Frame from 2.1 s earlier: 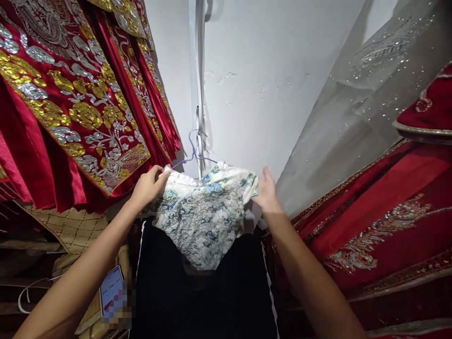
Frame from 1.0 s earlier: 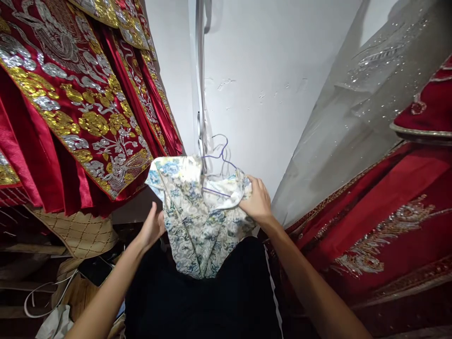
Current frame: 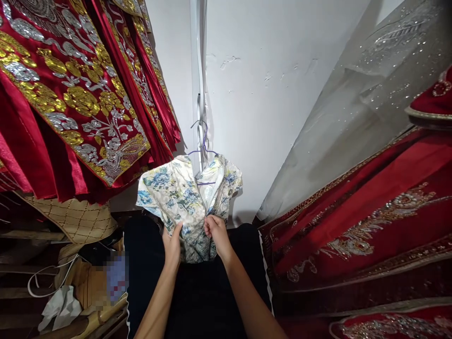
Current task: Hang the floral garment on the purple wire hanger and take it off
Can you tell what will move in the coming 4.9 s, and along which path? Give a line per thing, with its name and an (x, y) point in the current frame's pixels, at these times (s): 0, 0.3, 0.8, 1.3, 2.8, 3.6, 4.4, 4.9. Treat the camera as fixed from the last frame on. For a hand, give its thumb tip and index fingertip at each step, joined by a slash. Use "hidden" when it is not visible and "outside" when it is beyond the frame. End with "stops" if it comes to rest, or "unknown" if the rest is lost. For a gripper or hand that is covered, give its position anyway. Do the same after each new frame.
white floral garment: (194, 205) (199, 200) (199, 196) (199, 200) (207, 232) (191, 216) (205, 205) (218, 198)
purple wire hanger: (202, 157) (202, 157) (202, 157) (202, 157) (202, 157) (202, 157) (212, 156) (207, 151)
left hand: (181, 224)/(174, 219) (202, 227)/(200, 220) (202, 213)/(202, 210) (175, 161)/(177, 160) (202, 190)/(209, 191) (160, 210)/(158, 213) (177, 170)/(183, 167) (175, 166)/(177, 168)
right hand: (205, 218)/(207, 228) (203, 224)/(203, 233) (210, 161)/(205, 166) (205, 188)/(206, 195) (202, 223)/(199, 218) (213, 176)/(210, 177) (242, 190)/(251, 164) unknown

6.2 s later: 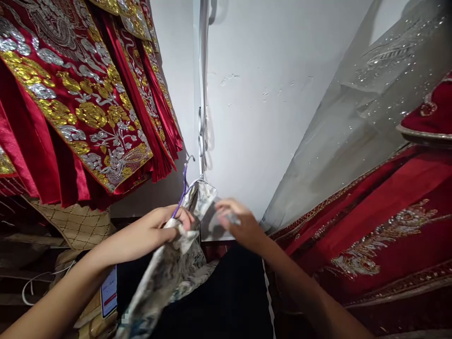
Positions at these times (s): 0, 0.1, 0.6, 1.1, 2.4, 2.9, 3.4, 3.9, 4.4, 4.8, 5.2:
white floral garment: (177, 259) (163, 250) (203, 207) (210, 210) (203, 203) (201, 208) (198, 207) (199, 206) (202, 207) (196, 210) (193, 205)
purple wire hanger: (184, 198) (176, 200) (201, 152) (201, 167) stops
left hand: (176, 231)/(190, 227) (159, 223)/(171, 225) (176, 185)/(180, 178) (191, 194)/(188, 202) (199, 229)/(201, 224) (202, 229)/(203, 233) (201, 230)/(201, 235) (205, 229)/(204, 236) (203, 213)/(203, 209) (190, 178)/(192, 179) (139, 198)/(140, 204)
right hand: (218, 221)/(214, 206) (224, 198)/(224, 184) (252, 159)/(251, 161) (260, 182)/(256, 182) (197, 225)/(197, 236) (204, 224)/(202, 231) (200, 205)/(198, 212) (201, 178)/(197, 186) (204, 175)/(197, 182) (200, 188)/(196, 195) (193, 221)/(191, 230)

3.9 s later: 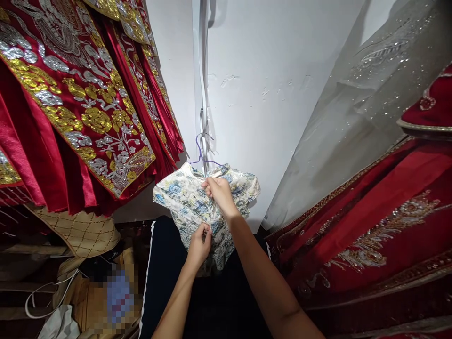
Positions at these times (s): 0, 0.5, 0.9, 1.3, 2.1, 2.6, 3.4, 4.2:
white floral garment: (205, 207) (209, 208) (204, 212) (199, 206) (209, 242) (217, 241) (213, 231) (207, 229)
left hand: (212, 230)/(211, 237) (210, 214)/(210, 210) (197, 180)/(199, 180) (145, 202)/(145, 208) (205, 217)/(207, 219) (229, 233)/(236, 226) (190, 238)/(178, 247) (167, 210)/(161, 217)
right hand: (207, 179)/(202, 187) (210, 176)/(203, 183) (206, 189)/(203, 196) (200, 223)/(198, 232) (212, 215)/(209, 224) unknown

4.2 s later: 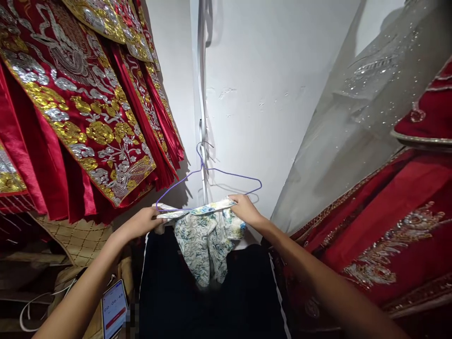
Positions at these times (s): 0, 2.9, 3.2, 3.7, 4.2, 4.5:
white floral garment: (206, 237) (204, 218) (200, 216) (196, 220) (192, 224) (204, 216)
purple wire hanger: (205, 184) (227, 173) (203, 176) stops
left hand: (166, 218)/(159, 224) (168, 198)/(184, 198) (196, 236)/(194, 232) (191, 242)/(191, 238) (174, 243)/(163, 240) (206, 239)/(201, 228)
right hand: (234, 207)/(233, 209) (239, 203)/(248, 175) (224, 202)/(223, 172) (205, 231)/(207, 240) (212, 230)/(211, 237) (205, 238)/(205, 246)

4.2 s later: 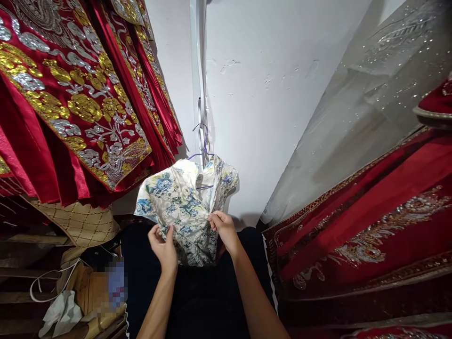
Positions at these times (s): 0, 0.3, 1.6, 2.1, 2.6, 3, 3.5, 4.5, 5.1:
white floral garment: (191, 209) (202, 201) (199, 198) (216, 218) (209, 243) (206, 220) (193, 221) (194, 221) (214, 213)
purple wire hanger: (202, 160) (202, 160) (202, 160) (202, 160) (202, 160) (202, 160) (202, 160) (211, 170) (212, 163)
left hand: (173, 227)/(162, 224) (204, 224)/(200, 213) (144, 190)/(143, 199) (196, 209)/(195, 214) (207, 210)/(214, 212) (183, 217)/(185, 223) (158, 214)/(152, 217) (169, 179)/(173, 177) (176, 170)/(180, 171)
right hand: (210, 215)/(209, 222) (203, 223)/(203, 230) (202, 208)/(202, 218) (216, 225)/(218, 237) unknown

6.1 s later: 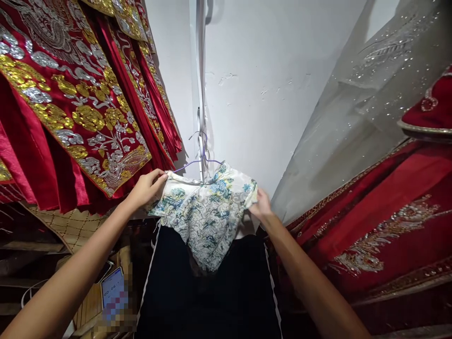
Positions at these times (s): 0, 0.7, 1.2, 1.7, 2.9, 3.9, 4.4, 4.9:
white floral garment: (206, 211) (222, 211) (157, 269) (184, 202) (202, 209) (199, 206) (203, 212) (199, 207)
purple wire hanger: (202, 165) (214, 161) (167, 204) (190, 149) (198, 165) stops
left hand: (168, 176)/(169, 179) (191, 169)/(195, 161) (189, 171)/(204, 184) unknown
right hand: (253, 176)/(237, 183) (266, 190)/(259, 193) (211, 213)/(213, 180) (223, 177)/(219, 151) (204, 225)/(206, 239) (207, 189)/(206, 197) (203, 182)/(201, 190) (199, 229)/(198, 240)

